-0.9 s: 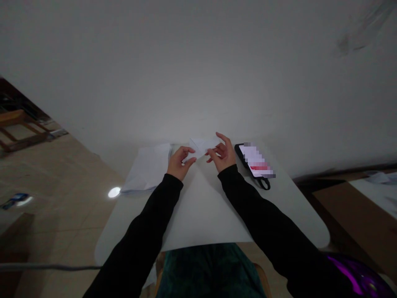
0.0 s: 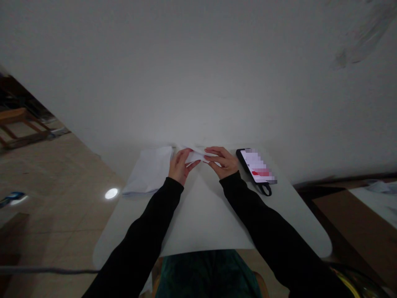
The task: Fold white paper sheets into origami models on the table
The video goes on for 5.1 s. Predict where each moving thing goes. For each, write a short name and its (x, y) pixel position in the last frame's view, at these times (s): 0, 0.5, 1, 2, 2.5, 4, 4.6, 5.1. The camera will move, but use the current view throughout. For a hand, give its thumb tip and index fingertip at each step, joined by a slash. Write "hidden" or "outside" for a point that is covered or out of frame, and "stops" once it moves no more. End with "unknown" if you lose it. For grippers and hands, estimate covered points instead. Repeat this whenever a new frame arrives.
folded white origami paper: (197, 155) (193, 153) (203, 156) (209, 163) (209, 155) (202, 148) (190, 157) (190, 156)
left hand: (188, 151)/(191, 151) (198, 159)/(194, 154) (207, 168)/(201, 152) (192, 167)/(196, 163) (198, 163)/(196, 161) (190, 153)/(181, 153) (196, 156)/(205, 156) (197, 156)/(203, 157)
right hand: (207, 161)/(204, 160) (205, 160)/(207, 159) (218, 154)/(226, 156) (222, 153)/(233, 148) (223, 148)/(232, 151) (217, 150)/(227, 143) (208, 155)/(206, 157) (204, 156)/(199, 165)

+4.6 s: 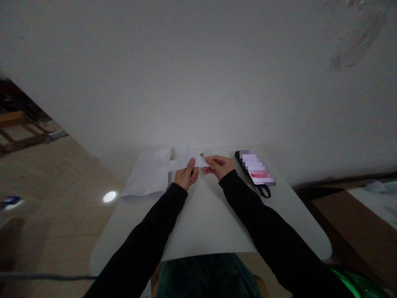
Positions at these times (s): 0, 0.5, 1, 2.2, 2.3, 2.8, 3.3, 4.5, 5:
folded white origami paper: (190, 160) (189, 158) (190, 159) (196, 154) (195, 154) (197, 154) (198, 155) (193, 157) (191, 159)
left hand: (196, 159)/(204, 158) (196, 159)/(203, 159) (196, 160)/(201, 161) (186, 155)/(185, 159) (183, 154)/(184, 159) (186, 155)/(185, 152) (187, 156)/(184, 155) (198, 163)/(194, 151) (197, 161)/(193, 149)
right hand: (207, 157)/(205, 159) (203, 158)/(199, 167) (201, 164)/(204, 174) (206, 160)/(207, 164) (205, 160)/(204, 163) (207, 159)/(209, 161) (209, 156)/(207, 159) (206, 162)/(209, 166) (199, 164)/(199, 162)

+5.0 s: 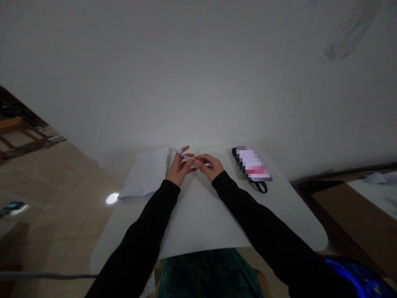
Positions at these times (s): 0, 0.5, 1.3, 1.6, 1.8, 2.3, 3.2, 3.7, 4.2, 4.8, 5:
folded white origami paper: (187, 158) (190, 161) (195, 170) (197, 170) (196, 167) (196, 159) (199, 171) (201, 174) (201, 170) (199, 165) (196, 160)
left hand: (193, 160)/(188, 148) (193, 161)/(189, 147) (194, 167)/(196, 153) (195, 169)/(194, 159) (193, 164)/(187, 159) (187, 156)/(187, 160) (197, 164)/(196, 161) (199, 166)/(195, 168) (197, 165)/(195, 166) (196, 164)/(194, 166) (197, 163)/(195, 169)
right hand: (195, 163)/(195, 161) (195, 164)/(195, 162) (199, 168)/(196, 162) (203, 167)/(196, 162) (204, 164)/(197, 161) (201, 164)/(198, 152) (199, 160)/(199, 158) (200, 160)/(200, 160) (201, 159)/(201, 159) (206, 154)/(205, 155) (202, 156)/(202, 157)

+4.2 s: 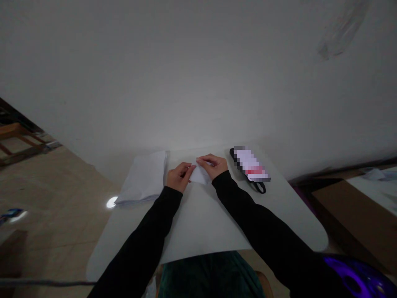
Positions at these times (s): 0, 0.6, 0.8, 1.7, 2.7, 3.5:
folded white origami paper: (198, 172) (197, 167) (193, 163) (193, 195) (190, 229) (189, 223)
left hand: (194, 167)/(193, 168) (193, 166)/(191, 169) (194, 165)/(192, 172) (189, 186)/(188, 183) (185, 249)/(189, 228) (181, 222)/(182, 223)
right hand: (198, 161)/(198, 161) (203, 156)/(202, 157) (199, 158)/(199, 159) (200, 186)/(203, 196) (200, 238)/(195, 227) (197, 215)/(199, 217)

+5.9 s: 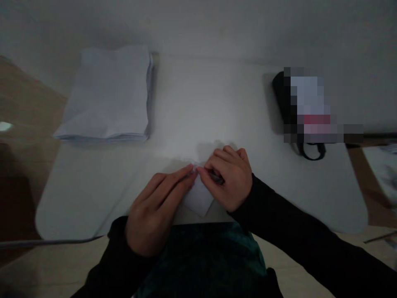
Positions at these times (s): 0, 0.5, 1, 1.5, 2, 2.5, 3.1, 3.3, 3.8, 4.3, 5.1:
folded white origami paper: (198, 190) (198, 187) (202, 188) (192, 195) (189, 197) (190, 230) (192, 202) (193, 208) (191, 207) (192, 198) (195, 197)
left hand: (184, 193)/(199, 178) (188, 192)/(196, 182) (190, 191)/(195, 184) (184, 197)/(195, 186) (152, 225)/(175, 213) (184, 250)/(187, 231) (185, 194)/(189, 185) (180, 210)/(196, 195) (179, 226)/(191, 217) (182, 210)/(186, 199) (182, 207)/(187, 196)
right hand: (200, 168)/(209, 177) (198, 202)/(196, 187) (231, 189)/(222, 176) (204, 208)/(192, 192) (204, 210)/(193, 195) (199, 255)/(189, 253) (207, 217)/(198, 203) (198, 235)/(196, 202) (208, 220)/(200, 214) (205, 197)/(214, 201) (204, 192)/(213, 201)

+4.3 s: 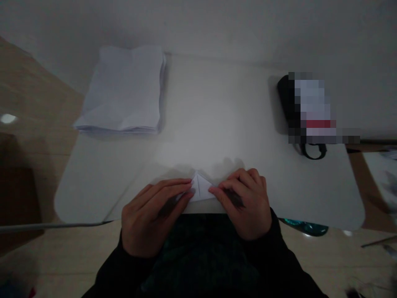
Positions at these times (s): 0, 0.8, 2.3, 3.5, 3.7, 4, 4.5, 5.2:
folded white origami paper: (200, 188) (202, 187) (204, 186) (204, 179) (205, 181) (205, 180) (207, 186) (202, 220)
left hand: (191, 198)/(194, 188) (190, 196)/(195, 186) (184, 200)/(195, 190) (187, 199)/(202, 184) (187, 200)/(203, 184) (192, 200)/(201, 188) (188, 211)/(194, 209) (201, 203)/(202, 194)
right hand: (211, 188)/(219, 192) (210, 184)/(219, 192) (203, 187)/(216, 189) (204, 175)/(216, 175) (205, 187)/(209, 186) (212, 204)/(206, 193) (233, 198)/(227, 186) (209, 224)/(206, 222)

